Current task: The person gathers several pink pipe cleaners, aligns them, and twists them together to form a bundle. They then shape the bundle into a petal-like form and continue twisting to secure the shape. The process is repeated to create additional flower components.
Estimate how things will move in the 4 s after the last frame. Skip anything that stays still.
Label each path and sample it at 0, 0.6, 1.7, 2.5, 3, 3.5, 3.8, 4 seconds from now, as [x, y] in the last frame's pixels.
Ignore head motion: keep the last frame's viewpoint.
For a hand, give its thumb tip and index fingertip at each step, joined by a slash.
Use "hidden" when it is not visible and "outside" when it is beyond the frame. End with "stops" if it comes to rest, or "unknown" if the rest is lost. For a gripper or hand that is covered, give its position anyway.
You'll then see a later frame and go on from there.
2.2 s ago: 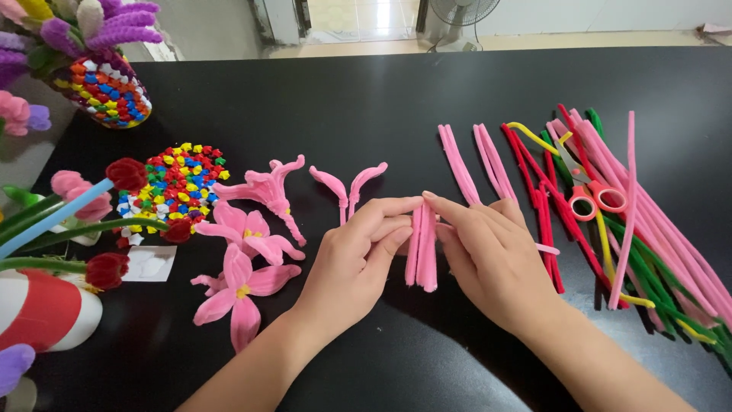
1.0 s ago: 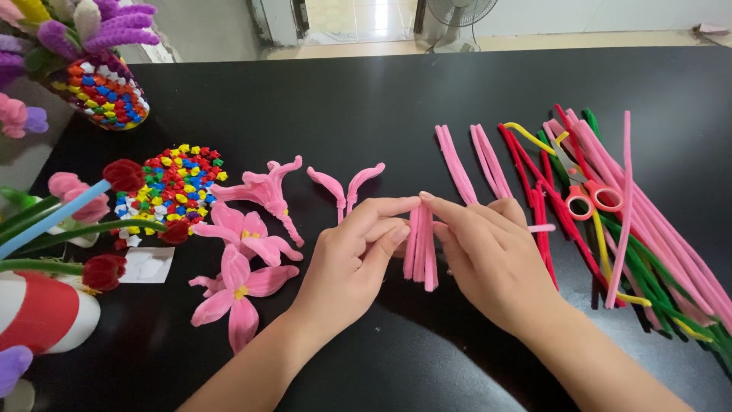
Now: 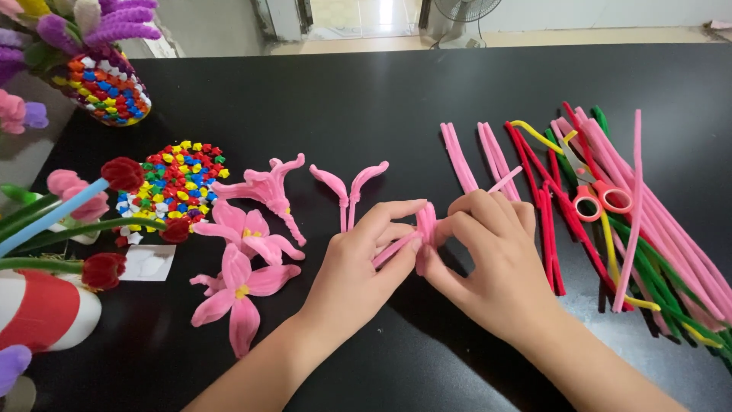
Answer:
pink pipe cleaner bundle: [426, 231] [418, 236] [433, 254] [426, 257] [422, 270] [422, 259] [416, 274] [432, 271]
left hand: [413, 245]/[423, 209] [405, 235]/[415, 205] [414, 236]/[432, 222] [412, 238]/[427, 219] [407, 236]/[421, 240] [405, 236]/[411, 230] [405, 240]/[414, 246] [421, 246]/[415, 248]
right hand: [423, 246]/[437, 248] [427, 252]/[432, 256] [449, 232]/[437, 218] [447, 237]/[435, 221] [442, 237]/[436, 238] [444, 236]/[433, 225] [449, 238]/[435, 246] [440, 249]/[431, 242]

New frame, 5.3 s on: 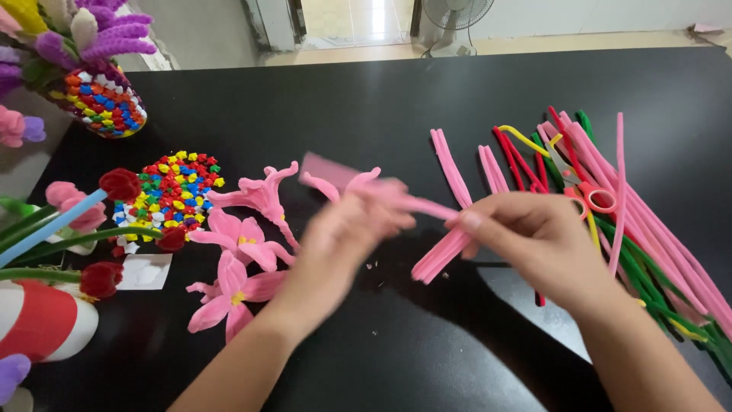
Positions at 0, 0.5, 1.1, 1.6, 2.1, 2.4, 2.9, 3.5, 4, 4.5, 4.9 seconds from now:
pink pipe cleaner bundle: [448, 245] [408, 242] [405, 239] [397, 235] [431, 276] [435, 274] [434, 273] [417, 240] [382, 221] [400, 259] [393, 269]
left hand: [378, 211]/[398, 181] [409, 242]/[412, 262] [403, 239]/[408, 263] [399, 230]/[398, 260] [431, 267]/[424, 303] [436, 271]/[443, 293] [434, 274]/[435, 297] [415, 249]/[402, 270] [377, 215]/[377, 248] [398, 253]/[390, 283] [403, 259]/[385, 285]
right hand: [461, 217]/[455, 238] [419, 252]/[394, 235] [418, 258]/[399, 222] [427, 242]/[402, 210] [432, 297]/[409, 264] [441, 287]/[431, 271] [440, 285]/[433, 269] [430, 231]/[410, 235] [484, 211]/[540, 199] [414, 257]/[410, 259] [415, 261]/[407, 251]

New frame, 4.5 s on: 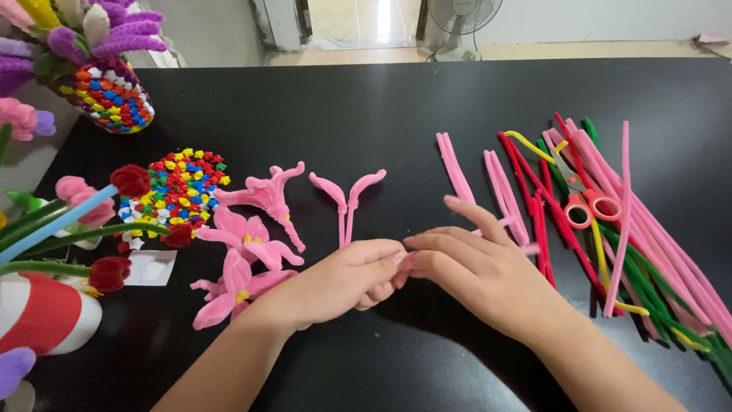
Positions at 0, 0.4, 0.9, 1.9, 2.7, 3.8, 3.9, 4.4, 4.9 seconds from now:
pink pipe cleaner bundle: [405, 262] [398, 272] [414, 268] [443, 276] [399, 279] [427, 271] [414, 272] [408, 274] [441, 283]
left hand: [403, 256]/[394, 286] [409, 262]/[390, 288] [416, 262]/[404, 285] [415, 249]/[411, 282] [419, 286]/[422, 299] [429, 268]/[424, 262] [437, 286]/[437, 228] [429, 274]/[426, 291] [415, 264]/[412, 296]
right hand: [419, 261]/[416, 263] [420, 264]/[412, 255] [432, 256]/[426, 263] [442, 270]/[457, 293] [440, 262]/[430, 277] [436, 269]/[442, 282] [449, 249]/[440, 266] [452, 250]/[439, 269] [437, 286]/[450, 301]

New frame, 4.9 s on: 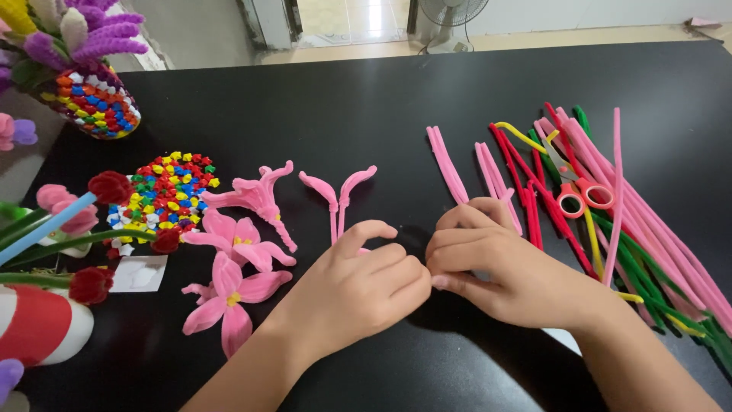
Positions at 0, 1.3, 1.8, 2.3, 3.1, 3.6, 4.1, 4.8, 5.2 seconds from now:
pink pipe cleaner bundle: [432, 276] [391, 244] [397, 248] [420, 241] [409, 254] [404, 255] [407, 265] [403, 258] [401, 292]
left hand: [405, 258]/[404, 290] [412, 244]/[411, 258] [419, 250]/[371, 216] [414, 246]/[420, 237] [411, 245]/[418, 241] [407, 240]/[414, 232] [406, 240]/[419, 220] [414, 251]/[423, 275] [424, 282]/[412, 321]
right hand: [428, 279]/[442, 293] [415, 241]/[411, 246] [419, 244]/[416, 250] [431, 237]/[430, 244] [430, 235]/[431, 239] [418, 242]/[421, 253] [419, 238]/[418, 252] [419, 232]/[418, 246] [416, 252]/[445, 281]

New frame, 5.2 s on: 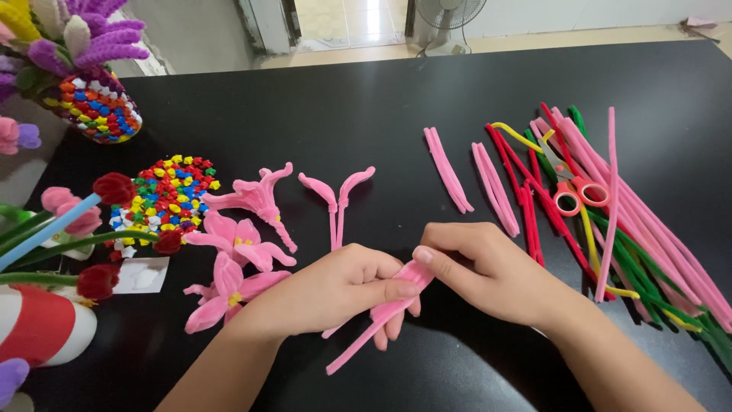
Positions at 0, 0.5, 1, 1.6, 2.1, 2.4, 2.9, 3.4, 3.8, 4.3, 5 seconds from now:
pink pipe cleaner bundle: [400, 291] [401, 306] [392, 332] [361, 349] [345, 344] [345, 341] [399, 313] [408, 325] [414, 293] [413, 255] [427, 262]
left hand: [423, 280]/[412, 319] [423, 300]/[427, 322] [439, 319]/[424, 367] [404, 330]/[367, 355] [401, 326]/[355, 347] [404, 322]/[368, 354] [421, 287]/[432, 315] [435, 301]/[456, 320] [418, 261]/[404, 276] [409, 232]/[413, 236] [407, 245]/[412, 246]
right hand: [415, 251]/[444, 279] [417, 272]/[443, 293] [414, 280]/[447, 304] [410, 335]/[409, 323] [402, 310]/[403, 325] [410, 309]/[415, 318] [409, 272]/[437, 292] [406, 280]/[430, 297] [419, 254]/[433, 279] [407, 251]/[403, 251] [413, 263]/[417, 273]

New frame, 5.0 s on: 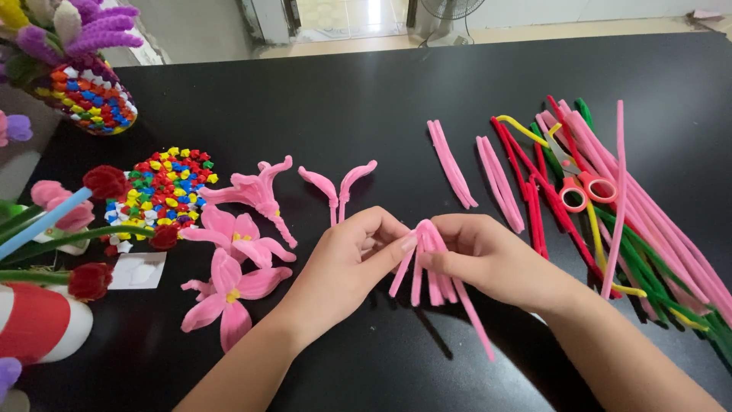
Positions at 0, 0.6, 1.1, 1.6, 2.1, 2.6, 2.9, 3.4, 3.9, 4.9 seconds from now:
pink pipe cleaner bundle: [429, 259] [412, 252] [411, 253] [410, 249] [407, 247] [403, 244] [400, 246] [394, 270] [396, 283] [408, 358]
left hand: [409, 242]/[414, 242] [411, 242]/[409, 237] [411, 245]/[409, 249] [402, 251]/[404, 263] [416, 248]/[418, 246] [398, 243]/[404, 244] [403, 239]/[411, 239] [405, 225]/[436, 206] [412, 250]/[425, 274] [448, 337]/[502, 382]
right hand: [414, 260]/[419, 269] [398, 271]/[404, 265] [398, 268]/[406, 274] [425, 266]/[428, 280] [399, 262]/[402, 263] [413, 251]/[412, 259] [406, 257]/[405, 255] [403, 248]/[394, 264] [420, 240]/[429, 257] [414, 308]/[459, 322]

